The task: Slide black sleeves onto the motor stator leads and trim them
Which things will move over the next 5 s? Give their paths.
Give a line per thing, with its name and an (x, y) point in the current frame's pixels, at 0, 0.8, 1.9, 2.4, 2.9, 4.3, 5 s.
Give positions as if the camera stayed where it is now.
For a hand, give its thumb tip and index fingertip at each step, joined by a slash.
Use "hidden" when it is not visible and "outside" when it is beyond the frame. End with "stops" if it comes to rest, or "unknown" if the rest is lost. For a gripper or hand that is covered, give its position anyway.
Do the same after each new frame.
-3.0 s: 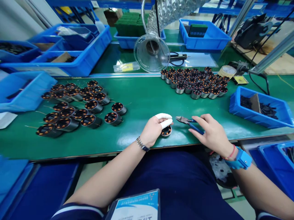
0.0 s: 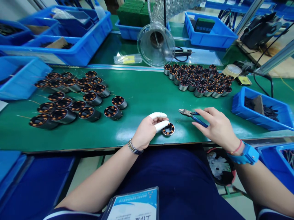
blue-handled cutting pliers: (192, 116) (181, 123) (190, 115) (203, 117) stops
copper-wound motor stator: (169, 129) (168, 128) (167, 129) (168, 129) (165, 113) hidden hidden
copper-wound motor stator: (119, 102) (119, 102) (119, 102) (119, 102) (119, 102) (134, 104) (168, 134)
left hand: (170, 122)/(168, 116) (167, 121)/(166, 120) (170, 137)/(170, 122) (171, 136)/(170, 121) (172, 123)/(169, 110) (142, 110)/(136, 108) (172, 140)/(178, 126)
right hand: (195, 123)/(196, 110) (184, 130)/(184, 117) (190, 119)/(187, 117) (184, 120)/(182, 125) (194, 124)/(192, 127) (239, 103)/(239, 103) (247, 100)/(245, 101)

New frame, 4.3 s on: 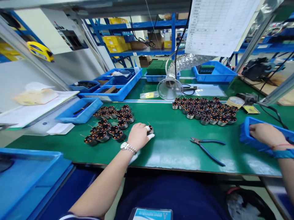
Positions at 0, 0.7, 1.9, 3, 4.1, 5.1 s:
copper-wound motor stator: (149, 130) (174, 159) (176, 158) (175, 158) (176, 158) (174, 164)
left hand: (155, 136)/(151, 133) (178, 165)/(184, 152) (180, 166)/(184, 152) (180, 167)/(184, 152) (180, 167)/(180, 146) (179, 178)/(181, 160)
right hand: (246, 132)/(247, 133) (252, 130)/(251, 131) (186, 146)/(186, 147) (185, 152)/(183, 152) (184, 152)/(181, 150) (187, 163)/(183, 158)

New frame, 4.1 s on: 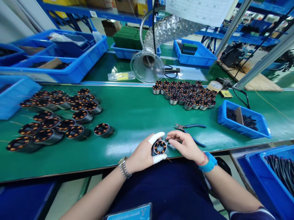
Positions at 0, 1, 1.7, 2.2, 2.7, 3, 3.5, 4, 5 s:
copper-wound motor stator: (159, 148) (157, 156) (156, 155) (156, 148) (156, 146) (157, 143) (159, 142) stops
left hand: (165, 155)/(164, 135) (164, 169)/(166, 150) (161, 163)/(163, 146) (160, 154)/(163, 140) (162, 152)/(165, 137) (152, 146)/(154, 137) (144, 128)/(145, 130) (153, 142)/(153, 143) (152, 137)/(151, 137)
right hand: (169, 140)/(165, 138) (173, 152)/(168, 147) (171, 154)/(167, 152) (167, 146)/(163, 147) (164, 156)/(159, 143) (169, 151)/(166, 135) (156, 150)/(157, 138) (155, 149)/(160, 139) (158, 148)/(162, 143)

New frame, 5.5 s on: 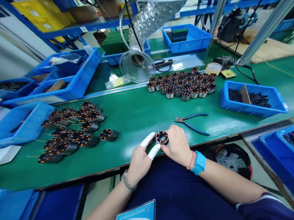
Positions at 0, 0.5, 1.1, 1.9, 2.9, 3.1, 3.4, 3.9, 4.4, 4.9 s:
blue-handled cutting pliers: (189, 122) (186, 121) (186, 125) (179, 128) (182, 125) (176, 130) (172, 131) (171, 131) (178, 125) (168, 135)
left hand: (159, 145)/(156, 133) (162, 141)/(161, 130) (166, 127)/(165, 124) (166, 127)/(165, 126) (161, 131)/(159, 125) (159, 130)/(158, 130) (159, 130)/(158, 130) (159, 130)/(158, 131) (158, 136)/(156, 129) (156, 134)/(156, 133)
right hand: (160, 143)/(165, 137) (180, 133)/(181, 119) (187, 133)/(187, 121) (182, 135)/(182, 123) (186, 132)/(186, 120) (181, 136)/(180, 124) (177, 137)/(175, 126) (176, 137)/(175, 126) (182, 133)/(182, 121) (175, 140)/(173, 128)

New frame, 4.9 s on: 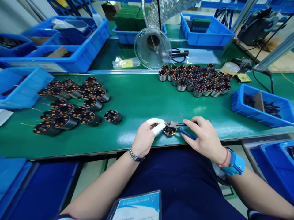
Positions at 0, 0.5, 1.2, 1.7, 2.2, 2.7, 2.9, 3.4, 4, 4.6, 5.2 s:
blue-handled cutting pliers: (180, 127) (179, 127) (189, 119) (207, 114) (211, 114) stops
copper-wound motor stator: (170, 130) (170, 130) (170, 129) (167, 127) (165, 128) (162, 101) (166, 84) hidden hidden hidden hidden
copper-wound motor stator: (113, 117) (113, 117) (113, 117) (113, 117) (113, 117) (113, 117) (113, 117) (120, 115) (159, 131) (160, 130) (161, 129)
left hand: (166, 124)/(166, 124) (167, 124)/(166, 124) (170, 133)/(165, 119) (165, 130)/(171, 124) (165, 129)/(169, 121) (147, 129)/(140, 114) (125, 132)/(116, 122) (126, 121)/(120, 117) (165, 137)/(164, 124) (166, 137)/(166, 121) (166, 136)/(168, 120)
right hand: (184, 134)/(184, 122) (184, 134)/(184, 122) (192, 128)/(193, 116) (205, 120)/(210, 110) (181, 137)/(174, 131) (164, 104)/(164, 104) (166, 85)/(168, 85) (228, 79)/(228, 79) (247, 101)/(244, 101) (250, 97)/(248, 98) (168, 114)/(168, 115)

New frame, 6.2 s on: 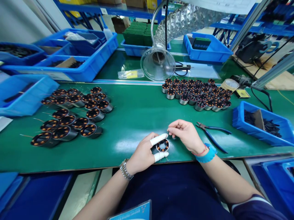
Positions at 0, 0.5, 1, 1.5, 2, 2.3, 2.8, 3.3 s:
right hand: (168, 129)/(169, 128) (168, 129)/(169, 129) (168, 129)/(169, 129) (167, 132)/(167, 131) (168, 136)/(166, 131) (168, 135)/(166, 136) (168, 135)/(167, 136) (168, 138)/(165, 140)

